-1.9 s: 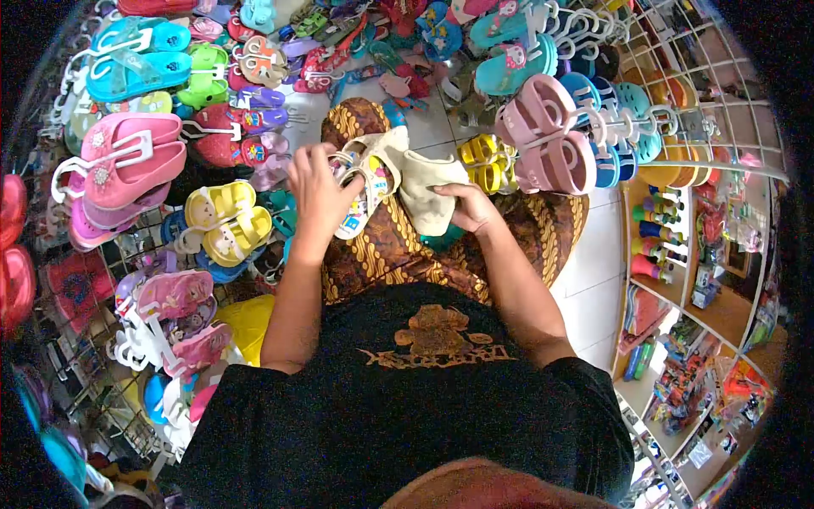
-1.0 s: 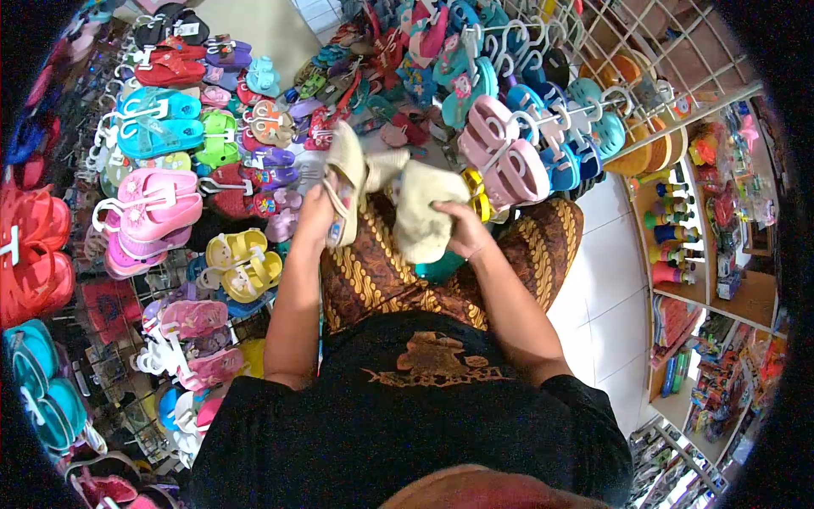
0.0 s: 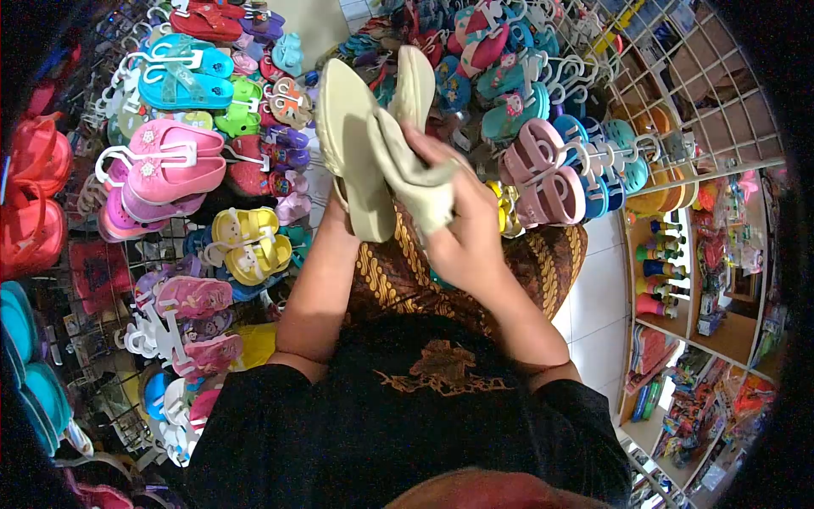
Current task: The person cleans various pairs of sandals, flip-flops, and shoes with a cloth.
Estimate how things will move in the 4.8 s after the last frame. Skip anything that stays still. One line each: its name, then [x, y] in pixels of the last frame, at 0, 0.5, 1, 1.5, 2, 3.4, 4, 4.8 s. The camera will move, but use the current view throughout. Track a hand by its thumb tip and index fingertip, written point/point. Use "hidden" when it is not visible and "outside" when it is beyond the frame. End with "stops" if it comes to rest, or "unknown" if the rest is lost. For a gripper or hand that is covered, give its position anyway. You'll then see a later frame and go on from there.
cream cleaning cloth: [417, 178] [396, 203] [436, 226] [401, 214] [450, 227] [416, 242] [421, 198] [417, 229]
cream child's sandal with cartoon insole: [354, 150] [356, 155] [318, 176] [351, 214] [344, 202] [363, 245] [360, 236] [364, 229]
cream child's sandal with cartoon insole: [412, 95] [413, 98] [377, 147] [386, 197] [393, 181] [392, 243] [389, 222] [392, 221]
left hand: [362, 128]/[389, 100] [375, 134]/[404, 107] [319, 141]/[359, 121] [350, 189]/[380, 174] [348, 201]/[354, 190] [390, 236]/[372, 203] [375, 221]/[355, 196] [356, 197]/[348, 196]
right hand: [415, 204]/[407, 140] [406, 218]/[380, 159] [439, 239]/[425, 199] [414, 238]/[391, 199] [458, 225]/[453, 207] [420, 222]/[399, 209] [432, 202]/[422, 189] [427, 226]/[405, 208]

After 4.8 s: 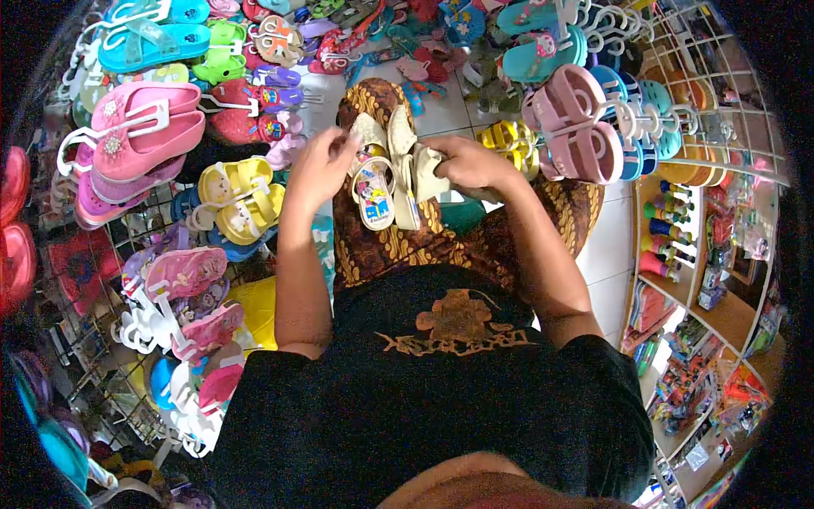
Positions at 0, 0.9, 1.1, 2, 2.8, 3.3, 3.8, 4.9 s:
cream cleaning cloth: [431, 174] [414, 204] [411, 211] [397, 196] [418, 188] [398, 255] [421, 228] [379, 199]
cream child's sandal with cartoon insole: [371, 176] [393, 191] [388, 186] [386, 183] [393, 197] [384, 190] [389, 189] [389, 207]
cream child's sandal with cartoon insole: [403, 165] [428, 149] [429, 137] [432, 136] [435, 138] [425, 140] [424, 135] [422, 132]
left hand: [362, 140]/[351, 139] [408, 132]/[407, 126] [408, 135]/[407, 128] [408, 135]/[408, 129] [413, 136]/[413, 130] [409, 137]/[409, 131] [376, 213]/[407, 134] [392, 134]/[407, 138]
right hand: [442, 171]/[417, 151] [439, 211]/[413, 181] [425, 227]/[402, 201] [412, 208]/[387, 181] [418, 185]/[406, 175] [426, 263]/[389, 233] [433, 242]/[414, 217] [393, 208]/[374, 175]

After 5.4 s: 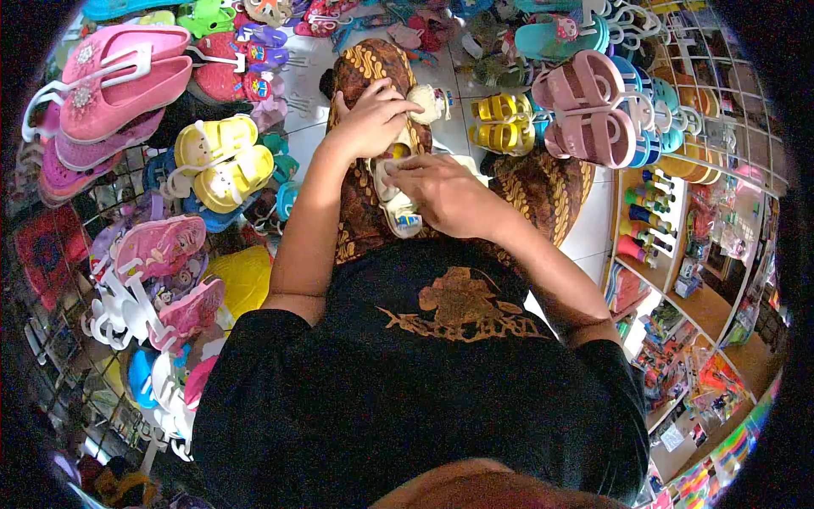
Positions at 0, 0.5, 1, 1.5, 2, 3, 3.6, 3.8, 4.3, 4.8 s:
cream cleaning cloth: [404, 188] [418, 209] [397, 163] [439, 158] [451, 129] [435, 120] [475, 179] [467, 180] [453, 182] [459, 187]
cream child's sandal with cartoon insole: [397, 178] [395, 181] [394, 183] [394, 180] [389, 174] [361, 183] [355, 183] stops
cream child's sandal with cartoon insole: [429, 103] [430, 104] [429, 100] [431, 98] [412, 93] [419, 150] [415, 137] [416, 138] [411, 139] [409, 136]
left hand: [401, 118]/[415, 114] [402, 121]/[418, 115] [397, 113]/[413, 108] [392, 109]/[404, 104] [388, 104]/[397, 86] [385, 93]/[384, 92] [382, 90]/[387, 84] [385, 93]/[392, 91] stops
right hand: [422, 202]/[390, 174] [439, 212]/[405, 200] [416, 174]/[412, 153] [434, 149]/[423, 139] [466, 96]/[441, 98] [447, 110]/[439, 79] [491, 186]/[465, 156] [491, 196]/[479, 160] [447, 199]/[439, 166] [440, 199]/[425, 174]

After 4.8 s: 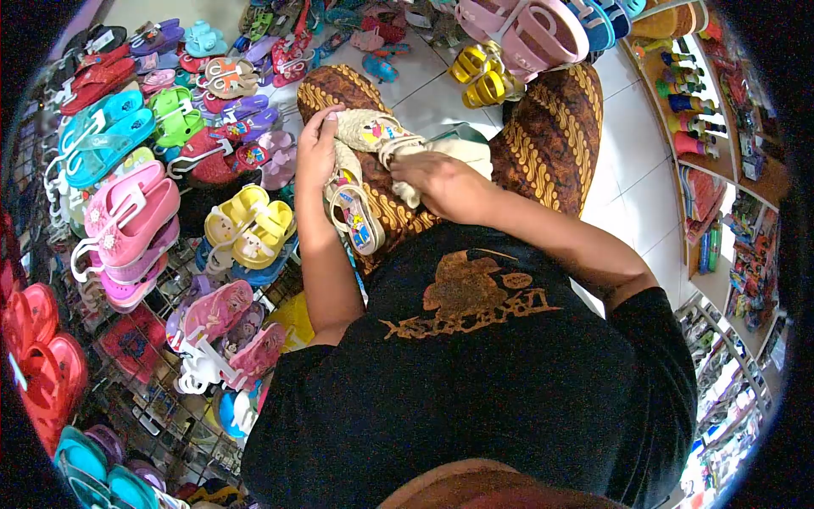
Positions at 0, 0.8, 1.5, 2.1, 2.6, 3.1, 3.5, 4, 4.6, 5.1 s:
cream cleaning cloth: [439, 163] [427, 181] [417, 186] [425, 186] [434, 84] [402, 162] [403, 158] [388, 150] [384, 138] [441, 138]
cream child's sandal with cartoon insole: [351, 199] [350, 194] [360, 195] [371, 193] [370, 195] [367, 196] [355, 199] [351, 199] [353, 195] [357, 198]
cream child's sandal with cartoon insole: [380, 137] [378, 137] [381, 138] [392, 148] [400, 155] [382, 136] [378, 134] [377, 134] [379, 136] [399, 146]
left hand: [336, 115]/[342, 109] [360, 117]/[355, 98] [372, 141]/[347, 105] [366, 134]/[350, 108] [370, 135]/[351, 107] [370, 136]/[354, 107] [367, 143]/[358, 101] [364, 128]/[363, 107] [362, 117]/[362, 104] [356, 117]/[360, 105]
right hand: [426, 183]/[399, 167] [411, 163]/[398, 142] [402, 179]/[383, 153] [425, 187]/[401, 140] [436, 80]/[429, 55] [416, 177]/[389, 149] [406, 172]/[387, 148] [400, 177]/[383, 149] [391, 165]/[373, 145] [455, 154]/[431, 139]

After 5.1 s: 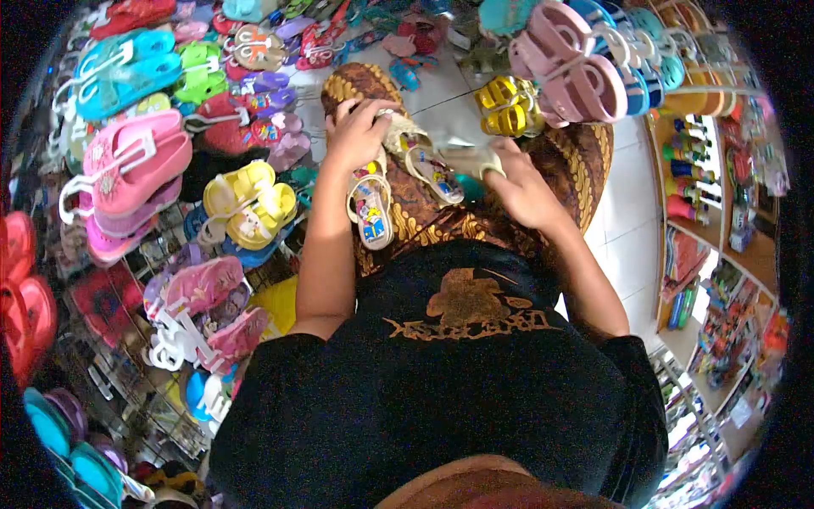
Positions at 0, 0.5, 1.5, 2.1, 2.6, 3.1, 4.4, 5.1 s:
cream cleaning cloth: [471, 160] [443, 180] [381, 214] [395, 251] [417, 237] [473, 193] [425, 227] [402, 143]
cream child's sandal with cartoon insole: [369, 199] [372, 198] [387, 188] [389, 199] [388, 196] [374, 196] [339, 152] [345, 141]
cream child's sandal with cartoon insole: [421, 158] [418, 150] [430, 145] [435, 155] [433, 150] [423, 145] [386, 161] [388, 186]
left hand: [387, 119]/[392, 109] [389, 118]/[398, 111] [397, 110]/[404, 105] [395, 115]/[402, 109] [395, 112]/[402, 107] [391, 109]/[396, 102] [367, 170]/[351, 154] [370, 171]/[358, 147]
right hand: [481, 179]/[460, 159] [447, 198]/[434, 173] [401, 233]/[377, 203] [412, 259]/[382, 247] [428, 240]/[408, 240] [466, 169]/[454, 172] [412, 225]/[392, 207] [407, 178]/[389, 132]

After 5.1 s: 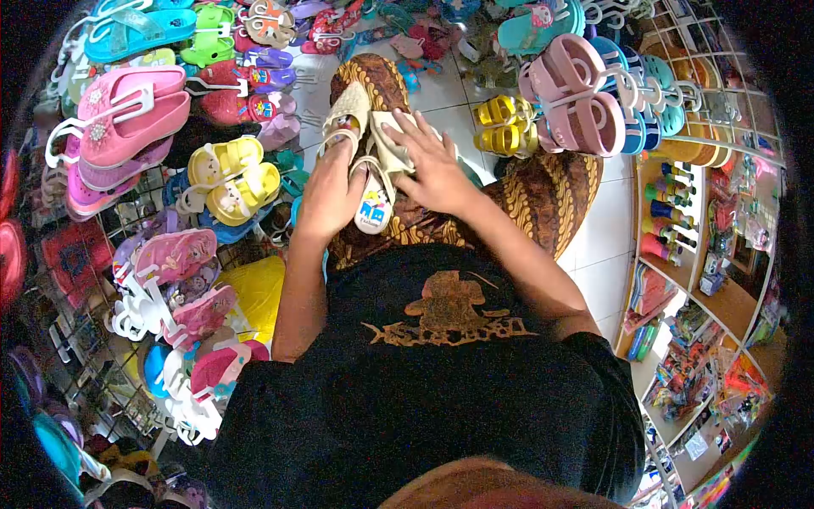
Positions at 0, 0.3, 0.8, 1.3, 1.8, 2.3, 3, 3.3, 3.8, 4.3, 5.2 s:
cream cleaning cloth: [399, 143] [414, 132] [418, 141] [406, 185] [407, 191] [423, 186] [429, 128] [431, 115] [392, 75] [369, 87] [395, 112]
left hand: [364, 165]/[356, 139] [373, 169]/[356, 135] [382, 185]/[352, 129] [376, 193]/[352, 134] [373, 167]/[352, 132] [369, 170]/[355, 134] [368, 171]/[358, 134] [377, 168]/[367, 132] [380, 166]/[369, 129] [379, 166]/[369, 130] [393, 168]/[359, 122]
right hand: [398, 177]/[389, 130] [407, 153]/[403, 126] [433, 167]/[404, 127] [414, 205]/[395, 172] [413, 207]/[400, 169] [395, 191]/[387, 156] [437, 142]/[408, 96] [432, 123]/[411, 89] [377, 80]/[359, 62] [354, 110]/[340, 82] [396, 130]/[398, 103]

